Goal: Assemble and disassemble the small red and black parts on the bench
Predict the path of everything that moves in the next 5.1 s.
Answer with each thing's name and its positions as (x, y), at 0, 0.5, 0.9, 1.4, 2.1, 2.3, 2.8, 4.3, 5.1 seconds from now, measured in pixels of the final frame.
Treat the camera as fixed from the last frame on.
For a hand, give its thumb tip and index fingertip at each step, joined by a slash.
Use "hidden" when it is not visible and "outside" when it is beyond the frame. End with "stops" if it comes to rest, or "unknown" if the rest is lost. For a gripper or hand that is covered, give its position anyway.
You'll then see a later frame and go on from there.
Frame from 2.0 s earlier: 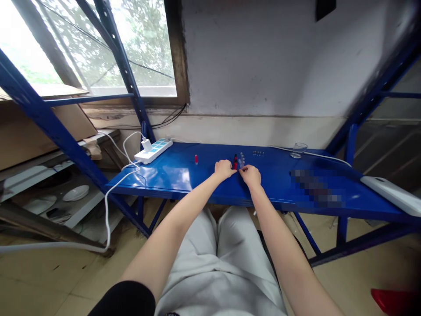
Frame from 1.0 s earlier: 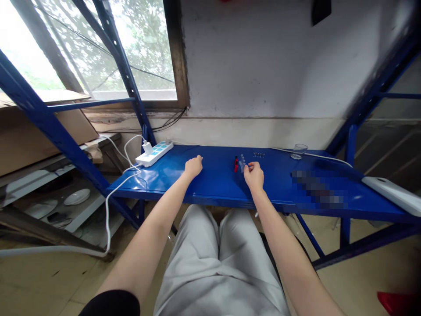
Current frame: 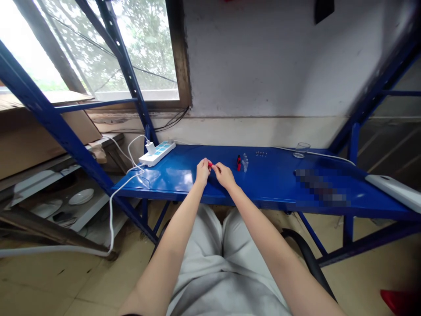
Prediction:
small red tube: (210, 164) (209, 164) (208, 164) (209, 159) (232, 167) (238, 168) hidden (209, 159) (211, 160)
clear plastic cap: hidden hidden hidden hidden hidden hidden (245, 174) (217, 158) (216, 164)
left hand: (206, 158)/(211, 164) (205, 157)/(208, 164) (204, 156)/(207, 164) (212, 159)/(212, 161) (236, 170)/(234, 169) (242, 171)/(240, 171) (240, 175)/(236, 172) (206, 160)/(205, 160) (206, 161)/(206, 161)
right hand: (213, 166)/(214, 171) (214, 167)/(213, 171) (214, 167)/(212, 166) (216, 168)/(214, 168) (239, 172)/(240, 173) (244, 173)/(246, 175) (245, 174)/(247, 175) (218, 164)/(219, 165) (218, 169)/(219, 169)

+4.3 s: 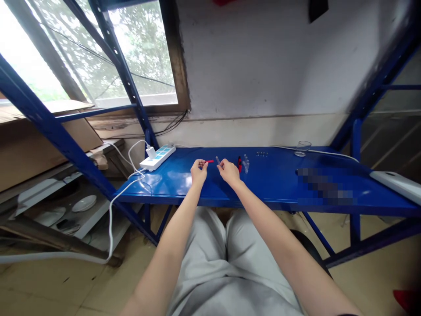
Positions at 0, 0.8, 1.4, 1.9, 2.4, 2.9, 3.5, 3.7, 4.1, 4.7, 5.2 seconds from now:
small red tube: (209, 162) (211, 163) (214, 166) (214, 170) (215, 172) (212, 166) (203, 166) stops
clear plastic cap: (217, 160) (217, 166) (217, 170) hidden hidden hidden hidden hidden hidden hidden hidden
left hand: (207, 163)/(206, 163) (207, 164)/(206, 163) (210, 165)/(213, 162) (210, 167)/(212, 168) (213, 168)/(212, 168) (214, 168)/(214, 170) (207, 168)/(206, 170) (206, 169)/(204, 171) stops

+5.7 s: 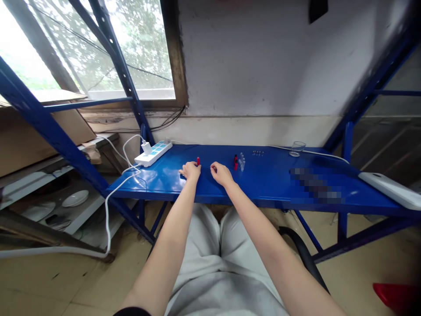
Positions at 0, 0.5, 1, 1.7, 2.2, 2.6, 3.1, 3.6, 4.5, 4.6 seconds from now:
left hand: (199, 165)/(198, 165) (200, 165)/(198, 164) (201, 166)/(196, 163) (192, 160)/(191, 156) (223, 170)/(226, 165) (234, 168)/(239, 158) (232, 168)/(236, 165) (228, 164)/(230, 163) stops
right hand: (212, 169)/(210, 169) (212, 169)/(210, 169) (212, 169)/(210, 168) (213, 166)/(210, 165) (246, 156)/(244, 154) (251, 163)/(250, 162) (247, 170)/(245, 171) (242, 170)/(244, 170) (238, 169)/(239, 172) (238, 170)/(239, 172)

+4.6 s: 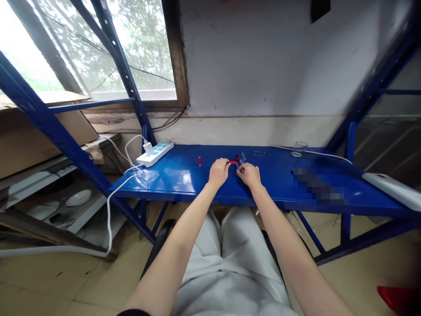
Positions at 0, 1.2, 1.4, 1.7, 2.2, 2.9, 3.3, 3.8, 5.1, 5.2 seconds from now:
small red tube: (234, 163) (235, 166) (235, 167) (233, 168) (214, 155) (205, 161) stops
clear plastic cap: (239, 164) hidden hidden hidden (216, 159) (205, 165) stops
left hand: (230, 164)/(231, 163) (234, 168)/(235, 167) (233, 168)/(234, 167) (230, 168)/(230, 169) (212, 152)/(214, 153) (207, 156)/(207, 158) (204, 154)/(206, 157) stops
right hand: (239, 170)/(240, 172) (237, 169)/(236, 168) (236, 169)/(236, 170) (237, 170)/(237, 171) (235, 169)/(233, 168) stops

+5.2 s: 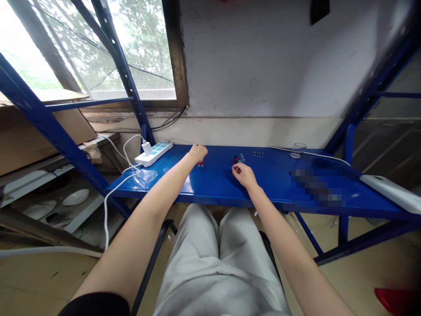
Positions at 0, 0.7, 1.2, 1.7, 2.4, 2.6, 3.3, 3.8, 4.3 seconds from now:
left hand: (202, 157)/(204, 158) (230, 169)/(236, 159) (233, 166)/(235, 163) (226, 167)/(226, 167) (222, 165)/(220, 165) (222, 165)/(220, 165) (220, 165)/(220, 161) (224, 167)/(225, 160) (224, 166)/(225, 159)
right hand: (234, 170)/(232, 170) (248, 168)/(244, 168) (244, 171)/(239, 171) (241, 171)/(237, 169) (237, 171)/(234, 170) (237, 165)/(235, 165) (236, 163)/(236, 164) (235, 164)/(235, 162) (234, 166)/(232, 163)

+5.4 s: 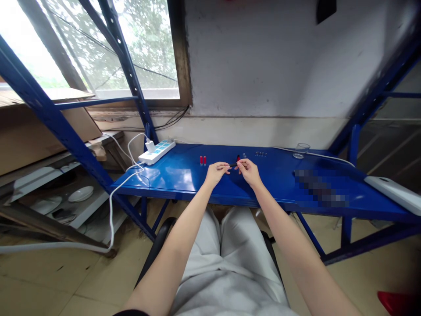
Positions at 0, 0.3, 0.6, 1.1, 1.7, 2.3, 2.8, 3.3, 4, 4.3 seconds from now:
small black tube: (231, 168) (232, 167) (232, 167) (232, 167) (232, 166) (233, 164) (220, 153) (210, 160) stops
clear plastic cap: (236, 168) (235, 166) hidden hidden hidden hidden (222, 157) (210, 164) stops
left hand: (230, 167)/(229, 165) (230, 166)/(229, 165) (230, 164)/(229, 171) (230, 164)/(229, 169) (230, 167)/(229, 166) (233, 166)/(231, 165) (218, 151)/(218, 150) (208, 156)/(210, 157) stops
right hand: (238, 163)/(237, 164) (238, 163)/(237, 165) (237, 162)/(238, 169) (239, 161)/(240, 172) (239, 162)/(239, 172) stops

